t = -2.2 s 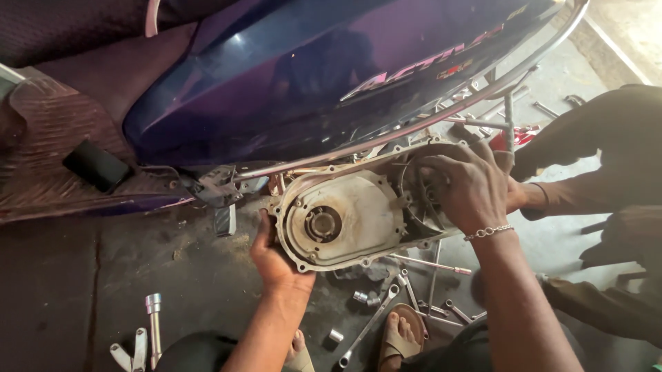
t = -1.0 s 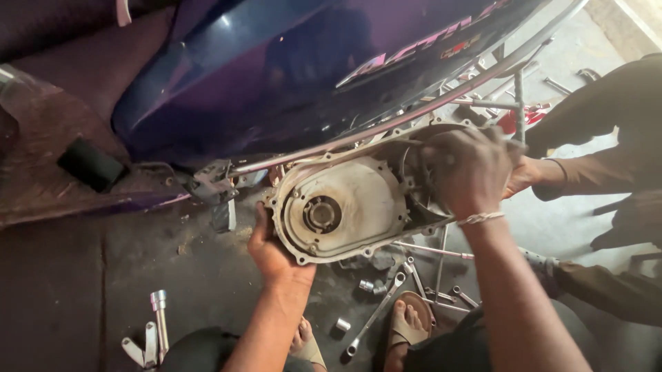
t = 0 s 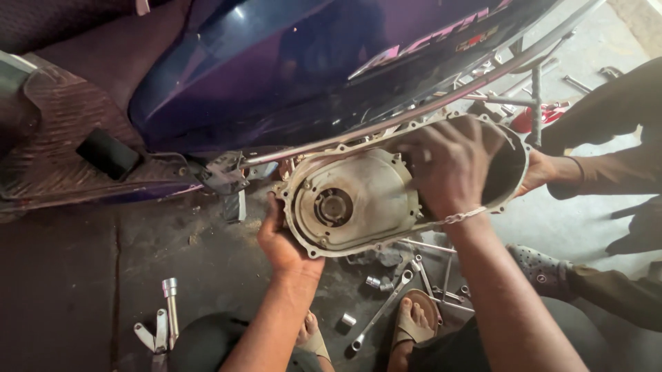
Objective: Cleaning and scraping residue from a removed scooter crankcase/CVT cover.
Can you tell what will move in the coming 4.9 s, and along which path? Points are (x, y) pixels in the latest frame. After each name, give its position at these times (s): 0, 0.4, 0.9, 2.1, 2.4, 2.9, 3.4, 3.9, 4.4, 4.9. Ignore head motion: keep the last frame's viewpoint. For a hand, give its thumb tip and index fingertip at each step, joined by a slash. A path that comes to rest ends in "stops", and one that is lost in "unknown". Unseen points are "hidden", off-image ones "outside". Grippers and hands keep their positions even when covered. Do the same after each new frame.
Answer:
silver oval CVT cover: (405, 186) (408, 185) (410, 185) (411, 182) (411, 181) (413, 182) (418, 185) (414, 182) (416, 186) (420, 184)
right hand: (410, 142)/(408, 140) (405, 145)/(409, 144) (395, 146)/(399, 145) (347, 168)/(346, 157) (349, 167)/(342, 155) (351, 166)/(331, 159) (341, 176)/(318, 171) (358, 217)/(337, 215) (371, 257)/(362, 239) (342, 262)/(331, 243)

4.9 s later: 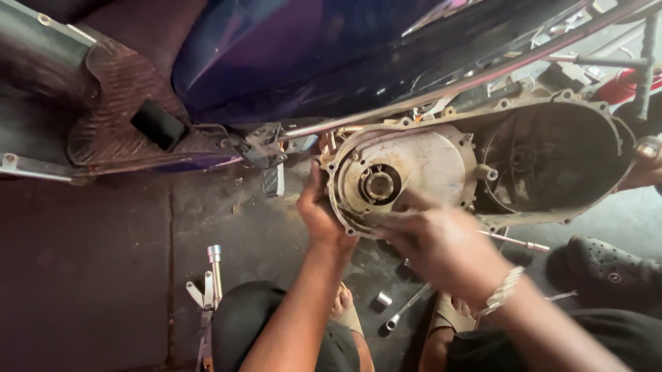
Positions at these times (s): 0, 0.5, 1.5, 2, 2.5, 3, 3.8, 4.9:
silver oval CVT cover: (480, 166) (480, 172) (473, 183) (479, 175) (466, 165) (467, 158) (466, 171) (471, 177)
yellow and steel scraper blade: hidden hidden hidden hidden hidden (439, 219) (436, 181) (449, 160)
left hand: (309, 164)/(338, 143) (311, 166)/(340, 146) (314, 166)/(343, 145) (318, 164)/(347, 148) (313, 157)/(341, 138) (313, 158)/(342, 145) (317, 159)/(346, 143) (327, 168)/(357, 156)
right hand: (387, 248)/(375, 227) (374, 249)/(362, 233) (375, 243)/(364, 228) (351, 235)/(339, 208) (401, 235)/(390, 216) (424, 226)/(417, 205) (441, 195)/(444, 182) (440, 157)/(450, 151)

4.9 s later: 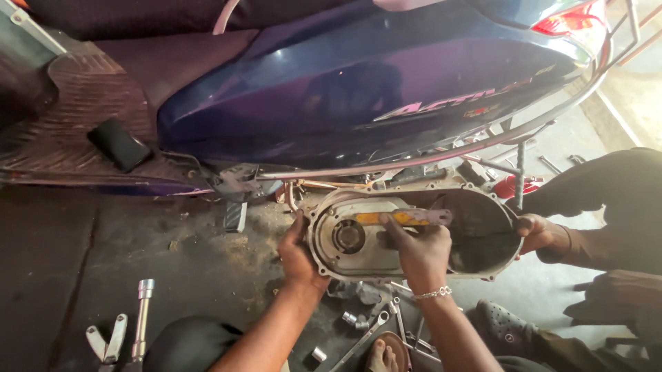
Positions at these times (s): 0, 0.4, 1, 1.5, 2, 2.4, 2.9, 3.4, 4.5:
yellow and steel scraper blade: (398, 218) (413, 218) (404, 223) (392, 242) (396, 239) (388, 237) (390, 231) (393, 244) (395, 196)
right hand: (392, 215)/(399, 211) (400, 216)/(405, 213) (407, 231)/(422, 189) (381, 252)/(377, 234) (375, 245)/(372, 227) (381, 244)/(377, 225) (381, 245)/(380, 228) (381, 256)/(377, 237) (379, 197)/(379, 195)

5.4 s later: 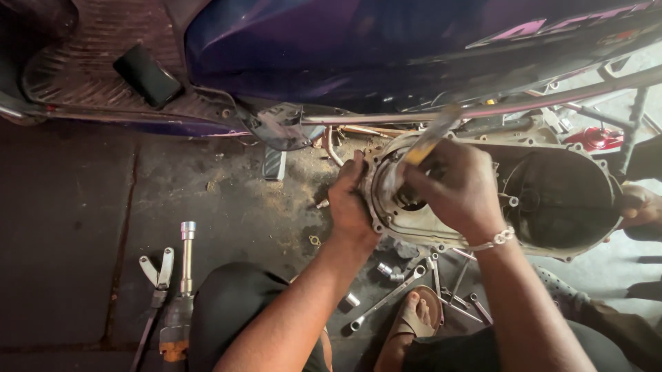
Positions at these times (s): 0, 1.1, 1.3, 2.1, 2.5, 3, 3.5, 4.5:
yellow and steel scraper blade: (420, 151) (409, 134) (418, 131) (418, 137) (410, 150) (423, 138) (442, 132) (429, 136)
right hand: (410, 160)/(418, 150) (386, 167)/(410, 159) (392, 158)/(413, 151) (414, 154)/(419, 142) (409, 159)/(414, 142) (409, 163)/(410, 148) (414, 151)/(423, 139) (411, 160)/(416, 147)

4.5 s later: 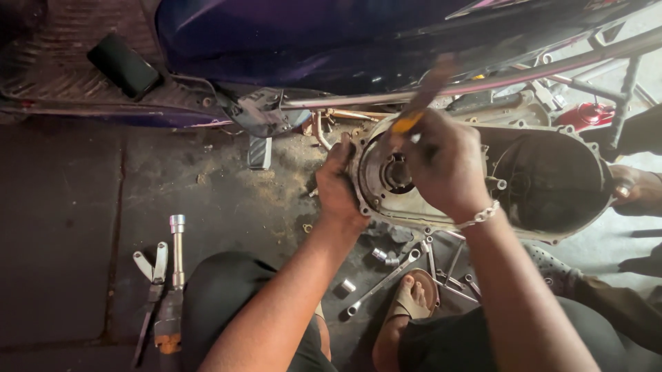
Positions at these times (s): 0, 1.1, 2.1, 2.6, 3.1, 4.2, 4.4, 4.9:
silver oval CVT cover: (483, 180) (483, 180) (493, 175) (489, 178) (488, 178) (494, 194) (551, 203) (508, 210)
yellow and steel scraper blade: (412, 118) (396, 133) (507, 193) (499, 184) (500, 182) outside (633, 233) hidden
left hand: (342, 136)/(366, 134) (342, 138)/(362, 139) (350, 135)/(378, 132) (349, 137)/(375, 131) (347, 134)/(376, 126) (376, 137)/(395, 130) (411, 161)/(424, 157) (367, 232)/(387, 216)
right hand: (395, 144)/(399, 129) (393, 158)/(395, 142) (453, 193)/(469, 196) (458, 191)/(471, 191) (478, 194)/(483, 186) outside (646, 228)/(640, 218) (608, 215)/(594, 179)

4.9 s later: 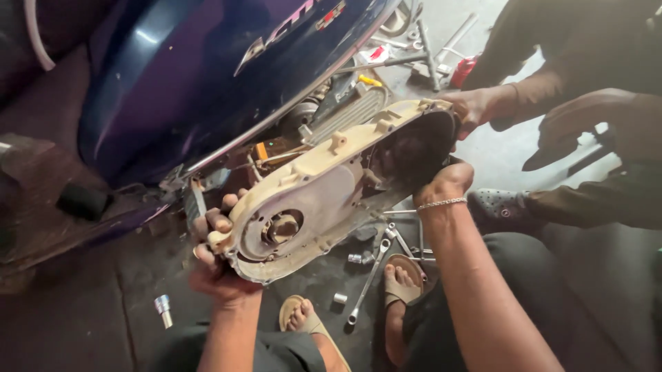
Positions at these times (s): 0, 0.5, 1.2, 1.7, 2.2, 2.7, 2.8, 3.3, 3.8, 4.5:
silver oval CVT cover: (341, 188) (323, 194) (404, 153) (409, 156) (405, 152) (387, 153) (380, 139) (371, 181) (362, 187) (293, 187)
yellow and steel scraper blade: hidden hidden (515, 31) (526, 35) (535, 50) hidden hidden hidden hidden hidden
left hand: (197, 252)/(215, 235) (167, 276)/(188, 239) (253, 199)/(260, 183) (252, 203)/(256, 186) (251, 207)/(263, 197) (258, 204)/(262, 196) (257, 201)/(261, 196) (241, 225)/(247, 215) (229, 241)/(230, 237) (190, 221)/(171, 206)
right hand: (447, 152)/(428, 131) (456, 146)/(431, 121) (479, 129)/(457, 110) (497, 186)/(477, 167) (505, 203)/(483, 184) (501, 204)/(476, 186) (499, 204)/(474, 187) (474, 153)/(448, 136) (469, 131)/(442, 115) (425, 143)/(416, 145)

